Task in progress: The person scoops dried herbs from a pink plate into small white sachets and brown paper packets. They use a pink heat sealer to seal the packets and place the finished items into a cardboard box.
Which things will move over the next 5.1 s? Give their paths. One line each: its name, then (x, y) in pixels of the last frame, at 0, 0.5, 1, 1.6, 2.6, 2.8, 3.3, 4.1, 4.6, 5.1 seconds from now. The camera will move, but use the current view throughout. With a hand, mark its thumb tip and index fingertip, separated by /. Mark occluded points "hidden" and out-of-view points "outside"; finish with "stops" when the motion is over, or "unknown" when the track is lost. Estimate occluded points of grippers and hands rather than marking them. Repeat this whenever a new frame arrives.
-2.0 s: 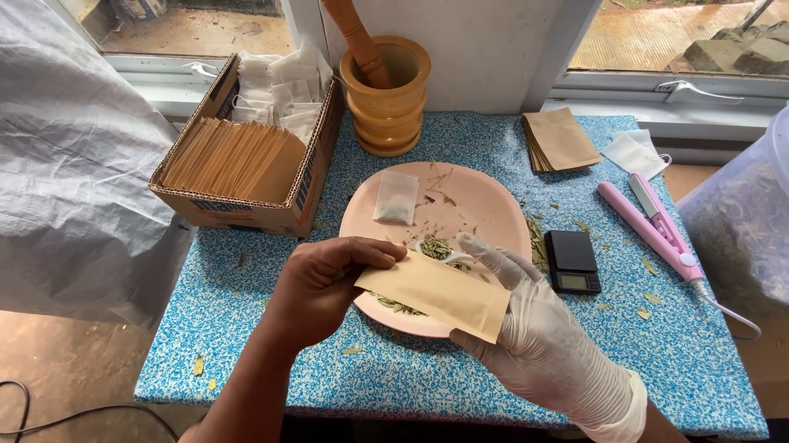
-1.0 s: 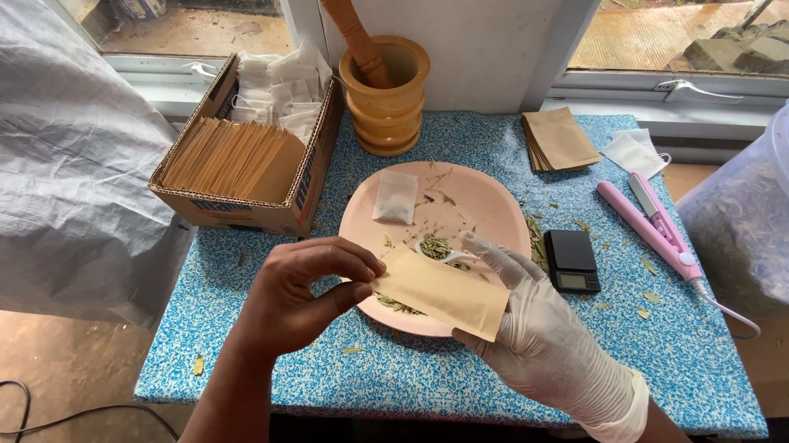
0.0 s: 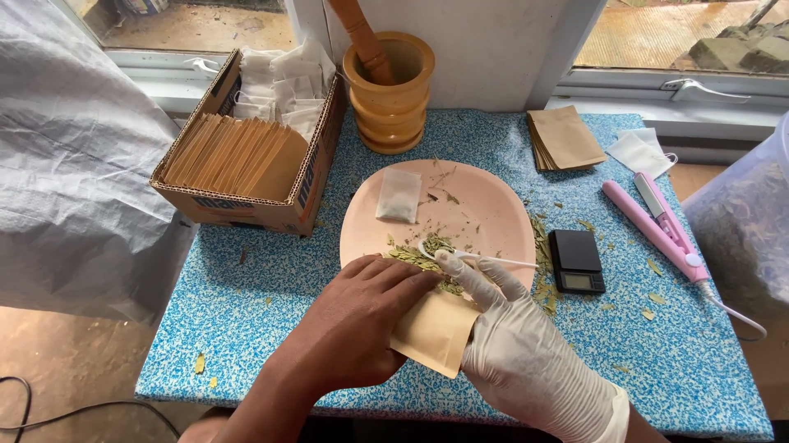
brown paper packet: (429, 329) (428, 331) (429, 343) (419, 330) (383, 310) (357, 297) (341, 287) (350, 293) (372, 262) (382, 260)
filled white sachet: (398, 196) (398, 196) (398, 196) (398, 196) (398, 196) (398, 196) (397, 203) (399, 178) (450, 214) (448, 252)
left hand: (396, 346)/(442, 279) (410, 348)/(445, 281) (400, 367)/(443, 314) (398, 348)/(434, 301) (381, 337)/(407, 279) (358, 320)/(383, 262) (349, 310)/(363, 255) (345, 318)/(370, 261) (373, 285)/(373, 225) (379, 293)/(374, 217)
right hand: (456, 334)/(439, 308) (459, 342)/(446, 320) (450, 337)/(451, 263) (453, 327)/(435, 332) (473, 314)/(448, 293) (458, 219)/(449, 190) (392, 182)/(391, 163) (405, 159)/(406, 161) (477, 187)/(480, 192) (472, 226)/(474, 225)

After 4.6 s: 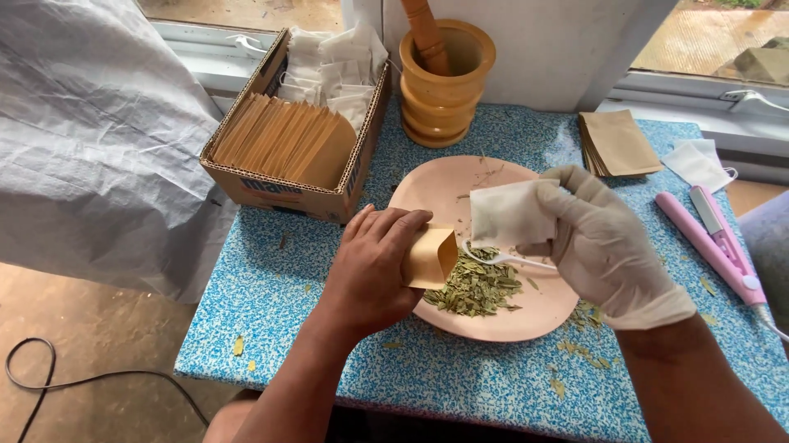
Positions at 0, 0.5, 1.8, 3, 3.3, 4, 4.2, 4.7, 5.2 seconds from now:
brown paper packet: (424, 257) (432, 256) (435, 260) (440, 266) (441, 266) (438, 269) (438, 272) (444, 293) (449, 309)
filled white sachet: (512, 214) (504, 253) (495, 254) (479, 265) (475, 266) (466, 268) (466, 273) hidden hidden
left hand: (422, 281)/(428, 220) (426, 289)/(428, 211) (428, 296)/(432, 213) (424, 297)/(434, 216) (427, 297)/(435, 217) (433, 307)/(443, 225) (430, 309)/(447, 231) (445, 330)/(469, 255) (445, 336)/(477, 277)
right hand: (544, 188)/(547, 193) (533, 228)/(535, 227) (523, 230)/(528, 233) (485, 255)/(500, 244) (479, 252)/(492, 241) (483, 276)/(473, 261) (476, 286)/(466, 274) (460, 304)/(457, 297) (447, 312)/(431, 291)

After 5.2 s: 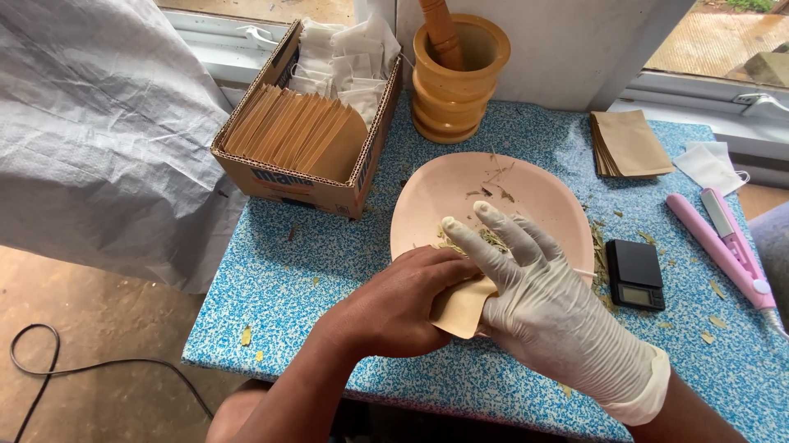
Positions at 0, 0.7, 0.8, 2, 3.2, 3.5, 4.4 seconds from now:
brown paper packet: (460, 305) (465, 282) (470, 281) (466, 285) (464, 286) (461, 287) (471, 247)
left hand: (454, 332)/(488, 274) (423, 286)/(461, 245) (431, 274)/(462, 243) (432, 290)/(467, 242) (434, 288)/(468, 251) (436, 290)/(467, 252) (423, 249)/(453, 201)
right hand: (458, 308)/(442, 287) (475, 302)/(466, 262) (481, 286)/(465, 264) (492, 289)/(493, 290) (484, 294)/(478, 286) (488, 292)/(478, 291) (529, 288)/(550, 222)

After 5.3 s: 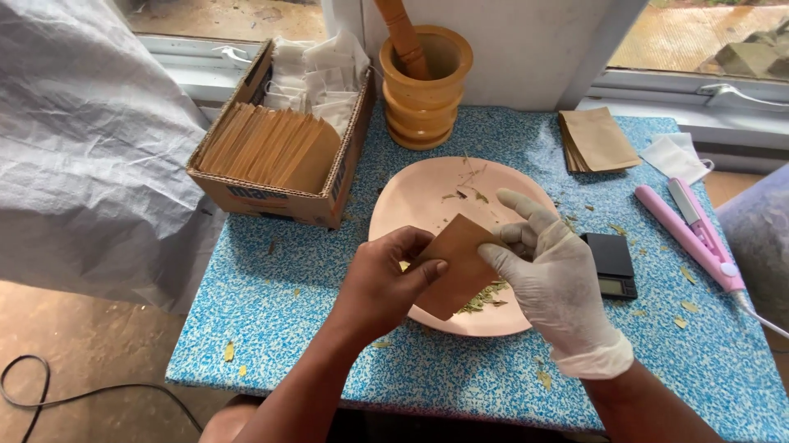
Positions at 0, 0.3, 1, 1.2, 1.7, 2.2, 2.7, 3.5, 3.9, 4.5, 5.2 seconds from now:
brown paper packet: (454, 266) (468, 256) (501, 223) (525, 223) (550, 247) (554, 260) (552, 259) (551, 259) (550, 262) stops
pink heat sealer: (692, 235) (692, 235) (704, 227) (701, 227) (685, 236) (635, 244) (633, 240) (628, 238) (626, 239) (620, 239) (615, 241)
left hand: (446, 266)/(440, 251) (461, 239)/(460, 240) (497, 200)/(492, 192) (520, 200)/(516, 192) (542, 230)/(538, 215) (545, 236)/(548, 219) (542, 238)/(548, 221) (541, 236)/(546, 221) (539, 237)/(545, 220) (534, 238)/(541, 217) (532, 235)/(545, 211)
right hand: (483, 250)/(498, 194) (500, 233)/(514, 180) (664, 231)/(709, 212) (671, 233)/(708, 212) (637, 263)/(651, 191) (600, 263)/(608, 210) (596, 261)/(604, 209) (594, 260)/(600, 210) (592, 261)/(600, 211) (590, 255)/(596, 213) (585, 260)/(595, 212)

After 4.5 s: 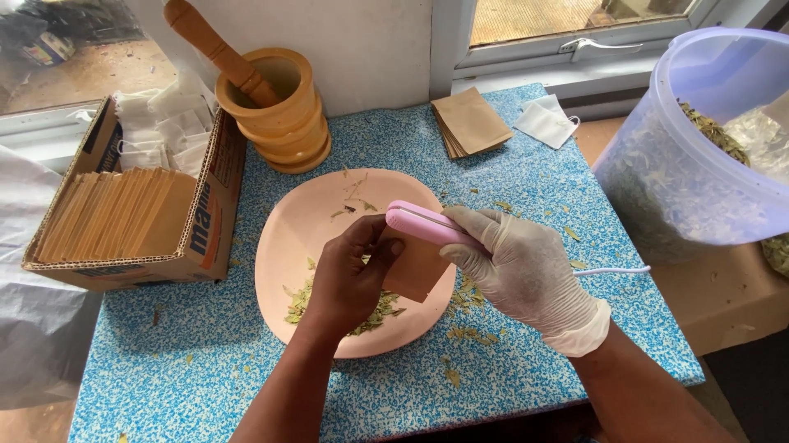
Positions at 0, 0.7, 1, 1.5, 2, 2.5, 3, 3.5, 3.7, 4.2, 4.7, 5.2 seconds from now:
brown paper packet: (414, 265) (413, 269) (412, 268) (411, 268) (412, 269) (412, 250) (410, 231) stops
pink heat sealer: (454, 234) (451, 236) (451, 235) (450, 235) (449, 236) (451, 226) (457, 211) (454, 204) stops
left hand: (398, 245)/(403, 222) (394, 243)/(402, 215) (394, 244)/(402, 215) (392, 243)/(402, 216) (391, 243)/(401, 218) (386, 235)/(386, 210) (310, 247)/(310, 225) (303, 267)/(304, 245) stops
right hand: (446, 251)/(446, 207) (444, 257)/(445, 206) (444, 256)/(446, 207) (442, 256)/(444, 206) (443, 254)/(445, 208) (445, 236)/(449, 200) (450, 222)/(458, 191) (450, 217)/(458, 189) stops

